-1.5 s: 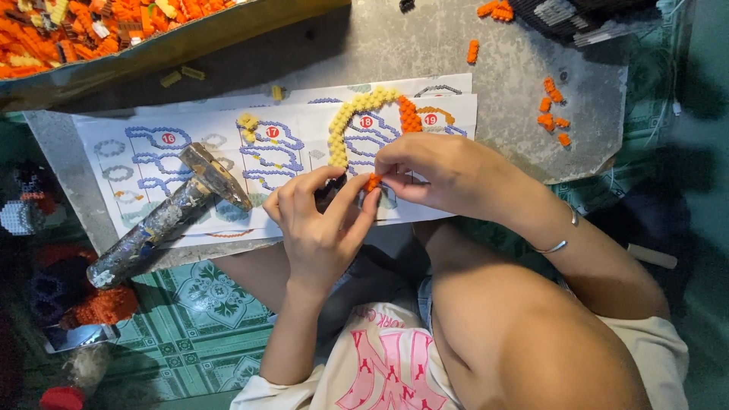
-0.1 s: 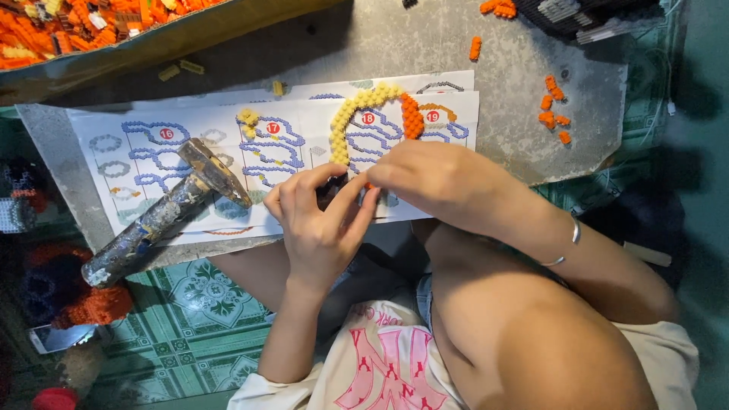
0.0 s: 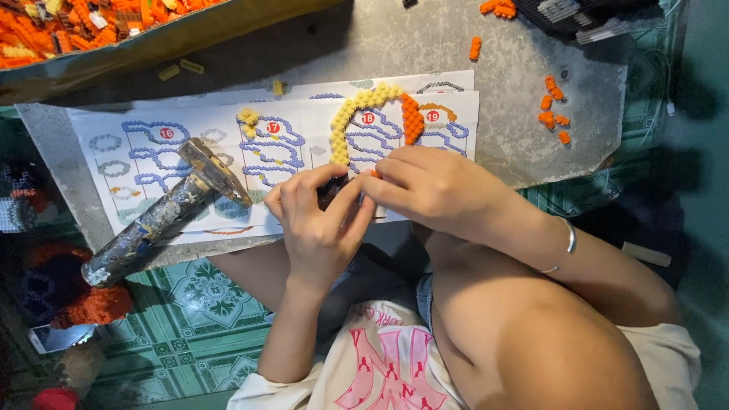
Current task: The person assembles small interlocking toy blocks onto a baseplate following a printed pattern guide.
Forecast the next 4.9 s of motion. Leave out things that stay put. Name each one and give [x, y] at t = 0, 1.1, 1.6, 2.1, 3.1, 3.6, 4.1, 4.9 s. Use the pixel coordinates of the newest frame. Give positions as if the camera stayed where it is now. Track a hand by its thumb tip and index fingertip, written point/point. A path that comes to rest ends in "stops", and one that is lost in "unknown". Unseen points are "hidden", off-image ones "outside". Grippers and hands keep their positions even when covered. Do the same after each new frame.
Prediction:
yellow, orange and navy block ring assembly: [363, 143] [363, 143] [363, 143] [364, 144] [367, 141] [375, 149] [372, 159] [373, 174]
left hand: [370, 191]/[362, 182] [372, 190]/[366, 177] [372, 188]/[366, 176] [372, 189]/[366, 175] [381, 196]/[374, 171] [402, 222]/[379, 169] [376, 195]/[380, 175] [392, 198]/[392, 182]
right hand: [378, 189]/[366, 186] [391, 174]/[380, 166] [389, 174]/[378, 165] [387, 175]/[380, 169] [510, 106]/[495, 100] [498, 110]/[479, 106] [501, 119]/[477, 116] [484, 130]/[463, 126]

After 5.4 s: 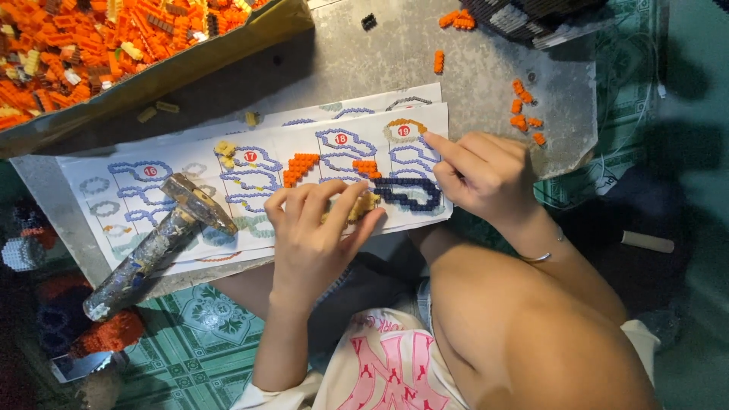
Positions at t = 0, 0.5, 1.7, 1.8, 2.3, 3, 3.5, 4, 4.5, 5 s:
yellow, orange and navy block ring assembly: [351, 191] [352, 188] [351, 194] [351, 193] [345, 185] [335, 184] stops
small orange block: hidden hidden hidden hidden hidden [423, 160] [408, 176] [379, 182] [372, 189] [367, 189]
left hand: [375, 209]/[364, 186] [388, 208]/[353, 162] [388, 216]/[362, 172] [386, 217]/[360, 170] [356, 209]/[366, 179] [348, 212]/[358, 194] [371, 209]/[355, 190] [365, 207]/[354, 191] [364, 205]/[352, 194] [359, 204]/[352, 194]
right hand: [449, 147]/[426, 137] [439, 156]/[424, 135] [445, 78]/[437, 69] [453, 78]/[441, 71] [466, 112]/[449, 97] [423, 174]/[425, 172] [416, 186]/[411, 183] [388, 193]/[383, 190] [382, 196]/[379, 189] [378, 196]/[380, 197]

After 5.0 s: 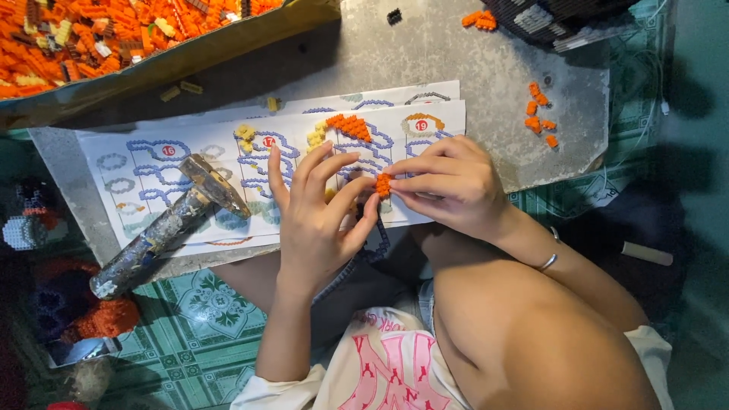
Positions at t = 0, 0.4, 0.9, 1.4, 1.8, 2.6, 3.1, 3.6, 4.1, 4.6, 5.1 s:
yellow, orange and navy block ring assembly: [351, 175] [350, 175] [350, 177] [349, 177] [348, 177] [345, 178] [343, 193] [366, 169] stops
left hand: [376, 194]/[370, 183] [375, 193]/[369, 184] [371, 192]/[367, 193] [376, 194]/[372, 186] [375, 193]/[372, 186] [308, 223]/[345, 188] [343, 225]/[340, 212] [393, 202]/[369, 182] outside outside outside
right hand: [395, 187]/[398, 189] [390, 185]/[397, 189] [390, 188]/[373, 177] [397, 194]/[383, 185] [401, 199]/[387, 190] [505, 133]/[485, 140] [491, 138]/[470, 145] [452, 172]/[445, 159] [464, 157]/[450, 157] stops

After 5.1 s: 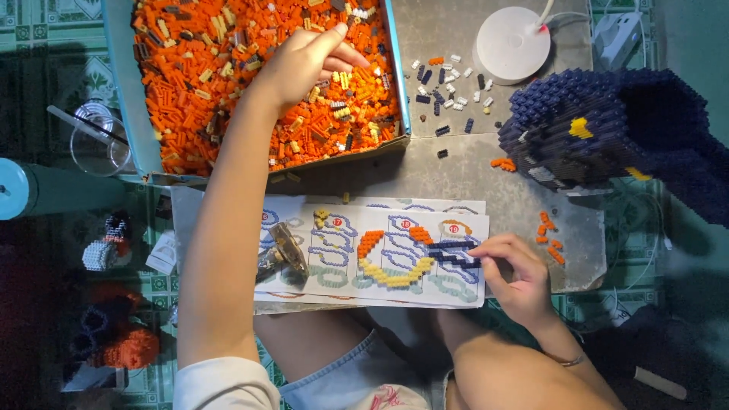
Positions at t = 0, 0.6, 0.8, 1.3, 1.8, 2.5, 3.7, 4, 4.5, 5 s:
tiny orange block: hidden hidden hidden hidden hidden hidden hidden [352, 96] [419, 178] [455, 219]
left hand: [343, 26]/[368, 67] [352, 80]/[372, 59] [353, 85]/[372, 69] [355, 87]/[374, 72] [356, 79]/[373, 76] [344, 64]/[369, 60] [344, 66]/[365, 69] [344, 68]/[365, 70] [340, 67]/[362, 70] [340, 90]/[351, 72]
right hand: [485, 258]/[475, 256] [485, 253]/[476, 252] [453, 204]/[456, 196] [356, 98]/[366, 85] [363, 90]/[373, 85] [387, 90]/[372, 79] [358, 101]/[358, 89] [352, 101]/[361, 90] [422, 186]/[415, 174] [459, 228]/[456, 216]

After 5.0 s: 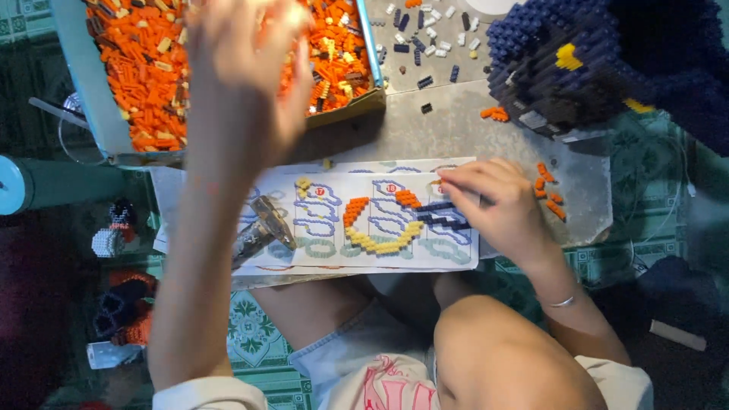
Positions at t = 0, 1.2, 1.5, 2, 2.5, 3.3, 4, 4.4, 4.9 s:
yellow, orange and navy block ring assembly: [394, 221] [406, 233] stops
tiny orange block: [441, 179] [473, 207] [472, 213] [467, 213] [470, 214] [471, 213] [481, 212] [435, 206] [398, 212]
left hand: [293, 43]/[299, 18] [367, 219]/[368, 200] [380, 220]/[382, 204] [384, 219]/[386, 204] [385, 219]/[385, 204] [404, 240]/[423, 217] [405, 236]/[423, 215] [384, 222]/[394, 206] [394, 220]/[394, 204]
right hand: [446, 188]/[442, 176] [476, 207]/[477, 202] [474, 214]/[471, 207] [470, 217]/[469, 208] [473, 217]/[473, 210] [471, 213]/[473, 209] [480, 212]/[482, 207] [439, 208]/[441, 202] [415, 231]/[412, 206]

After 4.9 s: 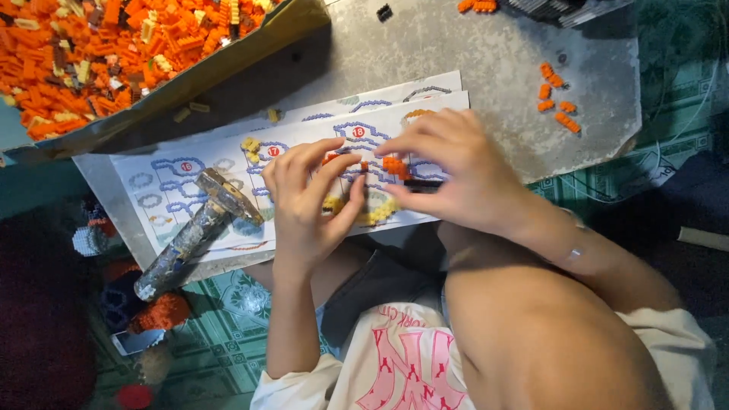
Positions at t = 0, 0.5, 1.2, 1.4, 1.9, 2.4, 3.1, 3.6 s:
tiny orange block: [364, 166] [369, 165] [383, 158] [385, 159] stops
left hand: [362, 177]/[358, 157] [366, 171]/[363, 156] [371, 163]/[377, 153] [371, 164]/[377, 153] [375, 163]/[379, 154] [378, 161]/[381, 156] [374, 165]/[380, 154] [383, 161]/[382, 157]
right hand: [389, 186]/[379, 157] [472, 133]/[476, 145] [411, 167]/[402, 152] stops

